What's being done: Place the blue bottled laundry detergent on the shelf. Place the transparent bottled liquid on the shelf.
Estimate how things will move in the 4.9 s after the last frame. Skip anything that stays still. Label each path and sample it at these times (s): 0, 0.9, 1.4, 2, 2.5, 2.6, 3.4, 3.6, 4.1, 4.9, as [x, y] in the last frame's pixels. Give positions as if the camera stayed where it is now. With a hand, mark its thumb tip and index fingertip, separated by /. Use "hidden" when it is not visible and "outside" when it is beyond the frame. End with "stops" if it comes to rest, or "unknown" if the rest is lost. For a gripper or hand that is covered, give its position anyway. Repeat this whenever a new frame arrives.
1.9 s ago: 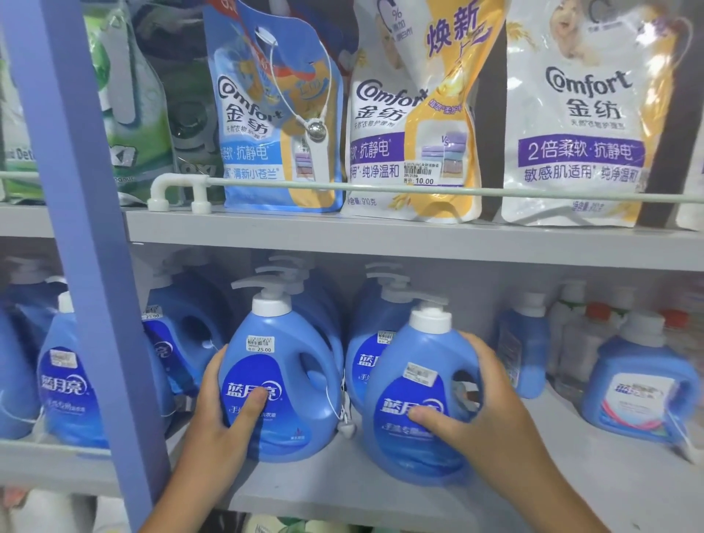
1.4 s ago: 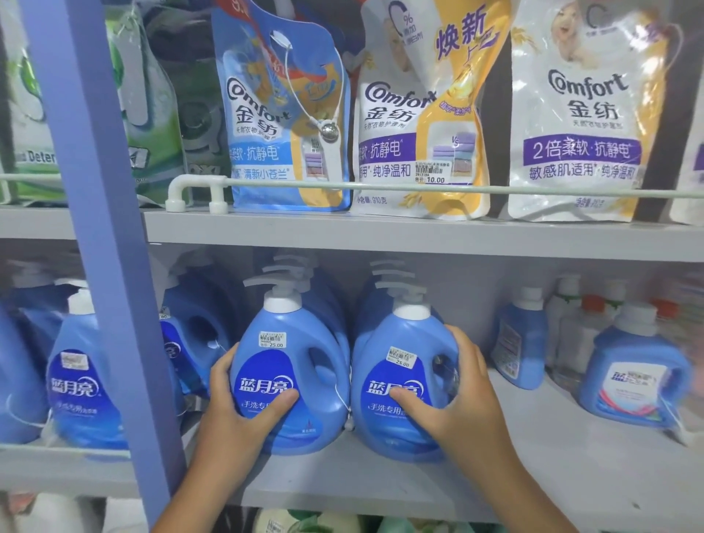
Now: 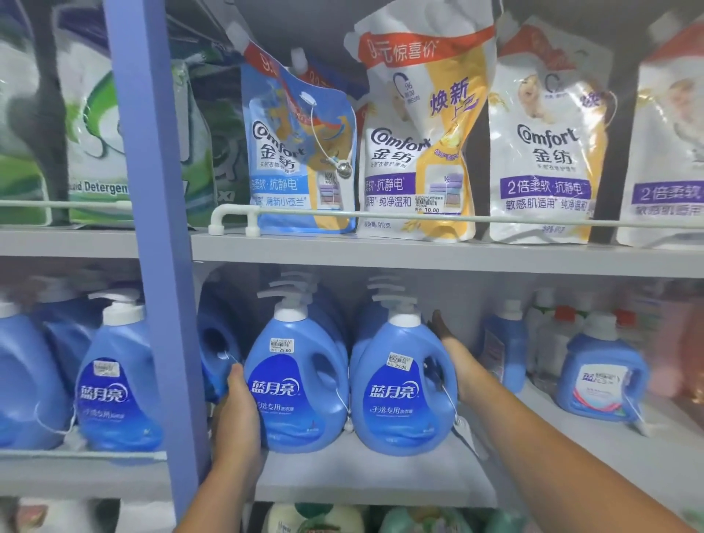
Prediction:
small blue detergent bottle: [601, 374] [601, 374] [602, 372] [646, 390] [581, 407] [570, 406] [526, 392] stops
small blue detergent bottle: [505, 348] [505, 348] [505, 348] [505, 356] [494, 367] [492, 359] [486, 339] [489, 358] stops
clear bottle with red cap: [556, 349] [556, 349] [556, 349] [556, 349] [556, 349] [556, 349] [556, 349] [556, 349] [556, 335] [635, 397]
clear bottle with red cap: [628, 333] [628, 333] [628, 333] [628, 333] [628, 333] [628, 333] [628, 333] [628, 333] [621, 343] outside
left hand: [240, 362]/[266, 369] [311, 399]/[258, 366] [541, 394]/[547, 384] [538, 357]/[508, 337] [524, 382]/[519, 357] [521, 382]/[523, 356] [521, 374]/[505, 348] [532, 371]/[480, 342] [598, 337]/[535, 310] [683, 430]/[650, 378]
right hand: [446, 313]/[417, 330] [406, 403]/[433, 356] [593, 361]/[635, 363] [641, 383]/[628, 358] [596, 405]/[584, 391] [584, 407]/[575, 387] [528, 385]/[542, 364] [559, 375]/[558, 363] [605, 363]/[608, 370] outside

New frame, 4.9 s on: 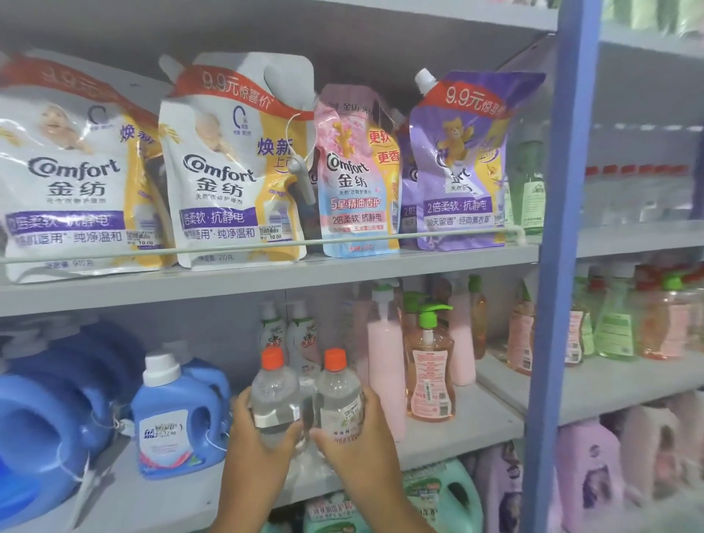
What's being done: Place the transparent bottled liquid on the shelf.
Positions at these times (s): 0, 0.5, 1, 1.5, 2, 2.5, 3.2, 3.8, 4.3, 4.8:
clear bottle with red cap: [276, 401] [411, 440] outside [687, 178] [609, 196] [580, 199] [584, 206] stops
clear bottle with red cap: [338, 401] [510, 465] outside outside outside [670, 196] [668, 207] stops
clear bottle with red cap: [591, 198] [591, 198] [591, 198] [591, 198] [591, 198] [591, 198] [546, 208] stops
left hand: [305, 425]/[264, 385] [450, 482]/[399, 411] outside outside/[649, 163] [624, 201]/[590, 184] [597, 205]/[553, 192] [571, 171]/[559, 173] [568, 173]/[565, 171] [566, 176]/[566, 178] [574, 174]/[566, 175]
right hand: [301, 437]/[341, 376] [481, 514]/[499, 441] outside outside [703, 179]/outside [676, 200]/[653, 185] [577, 173]/[593, 175] [586, 173]/[581, 175] [585, 172]/[582, 177] [580, 174]/[588, 177]

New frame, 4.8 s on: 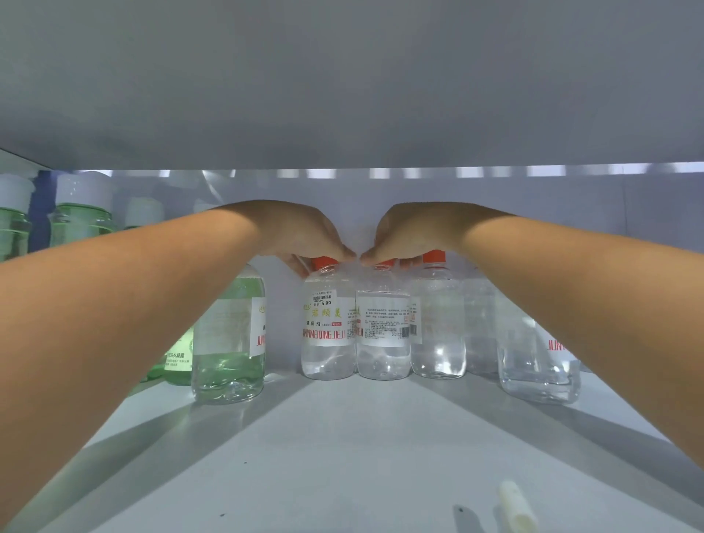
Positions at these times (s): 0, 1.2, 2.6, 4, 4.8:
clear bottle with red cap: [230, 341] [230, 341] [325, 327] [323, 327] [319, 361]
clear bottle with red cap: [539, 352] [539, 352] [406, 329] [397, 335] [397, 335]
clear bottle with red cap: [384, 323] [385, 320] hidden hidden [428, 321]
clear bottle with red cap: [481, 324] [481, 324] [481, 324] [481, 324] [494, 319]
left hand: [349, 260]/[340, 262] [343, 247]/[317, 246] [350, 257]/[331, 248] [346, 234]/[317, 215] [456, 254]/[417, 252]
right hand: [363, 260]/[390, 266] [368, 254]/[394, 259] [380, 251]/[391, 256] [411, 227]/[424, 236] [462, 246]/[495, 254]

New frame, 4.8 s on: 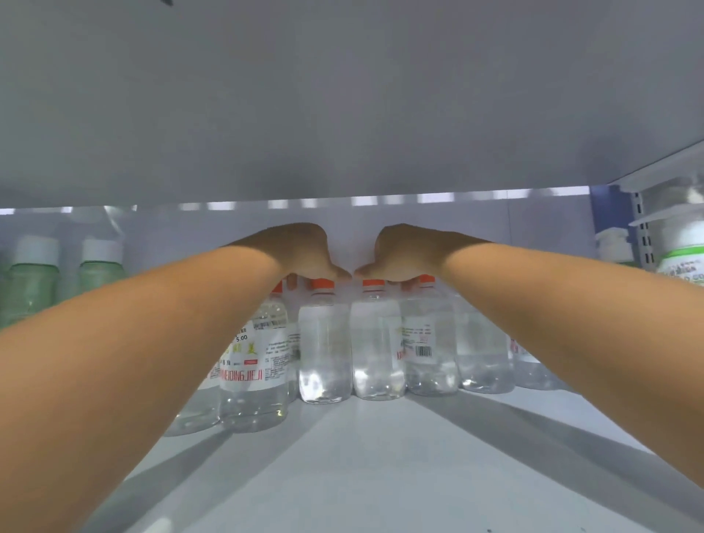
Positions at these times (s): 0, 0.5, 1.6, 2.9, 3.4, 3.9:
left hand: [350, 278]/[316, 278] [339, 280]/[331, 275] [336, 282]/[322, 278] [337, 272]/[333, 266] [427, 272]/[411, 273] [427, 269]/[422, 276]
right hand: [355, 271]/[387, 277] [361, 273]/[380, 282] [362, 270]/[370, 277] [371, 259]/[378, 263] [453, 258]/[481, 260] [461, 266]/[487, 271]

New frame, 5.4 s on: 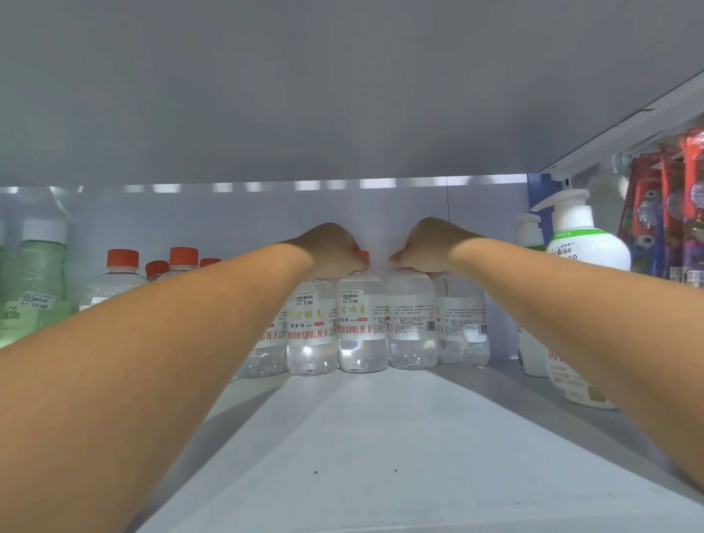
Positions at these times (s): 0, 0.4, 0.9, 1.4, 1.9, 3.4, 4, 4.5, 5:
clear bottle with red cap: [97, 303] [97, 303] [97, 303] [97, 303] outside [63, 332] [94, 329] [111, 328] [94, 325]
clear bottle with red cap: [463, 315] [463, 315] [463, 315] [462, 311] [452, 318] [258, 322] [257, 322] [256, 322] [237, 318]
left hand: [368, 260]/[350, 269] [364, 259]/[351, 266] [366, 261]/[345, 267] [270, 191]/[263, 199] [129, 260]/[121, 247] [110, 336]/[116, 307] [110, 356]/[120, 319] [109, 359]/[120, 325] [82, 338]/[73, 296]
right hand: [401, 259]/[418, 265] [409, 261]/[411, 271] [405, 259]/[416, 268] [455, 258]/[456, 260] [433, 257]/[444, 266] [226, 311]/[266, 282] [225, 349]/[256, 314] [221, 346]/[258, 312] [188, 337]/[282, 282]

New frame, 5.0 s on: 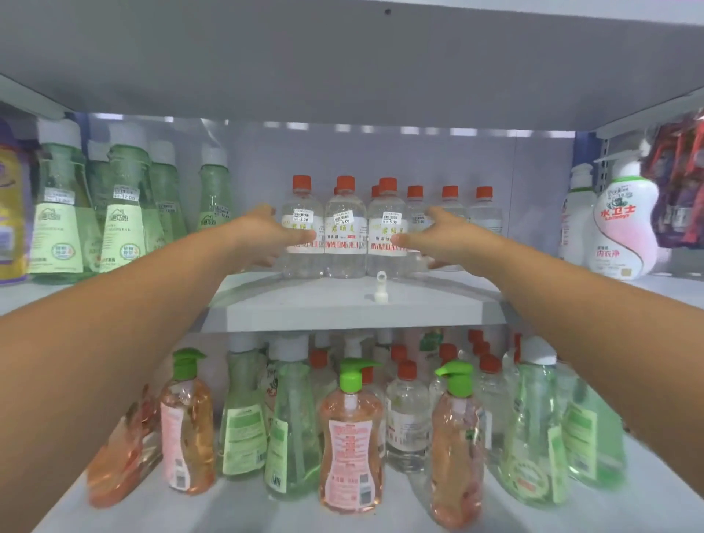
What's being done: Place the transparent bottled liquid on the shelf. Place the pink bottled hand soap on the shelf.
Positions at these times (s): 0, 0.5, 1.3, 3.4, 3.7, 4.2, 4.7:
pink soap bottle with green pump: [351, 442] [351, 442] [246, 466] [220, 452] stops
pink soap bottle with green pump: [456, 451] [456, 451] [352, 471] [322, 452] stops
pink soap bottle with green pump: [187, 426] [187, 426] [187, 426] [224, 429] [218, 424] [201, 390] [200, 388]
pink soap bottle with green pump: [119, 456] [119, 456] [119, 456] [119, 456] [119, 456] [68, 418] [69, 408]
pink soap bottle with green pump: hidden [123, 392] [123, 392] [96, 381] [92, 377] outside outside
left hand: [318, 233]/[273, 209] [376, 437]/[334, 403] [271, 495]/[230, 454] [137, 401]/[137, 399] [136, 404]/[120, 402] [127, 425]/[99, 394] [100, 431]/[87, 425]
right hand: [388, 235]/[422, 205] [508, 428]/[521, 390] [310, 518]/[357, 450] [165, 468]/[214, 401] [165, 458]/[208, 406] [169, 413]/[176, 412] [181, 397]/[199, 387]

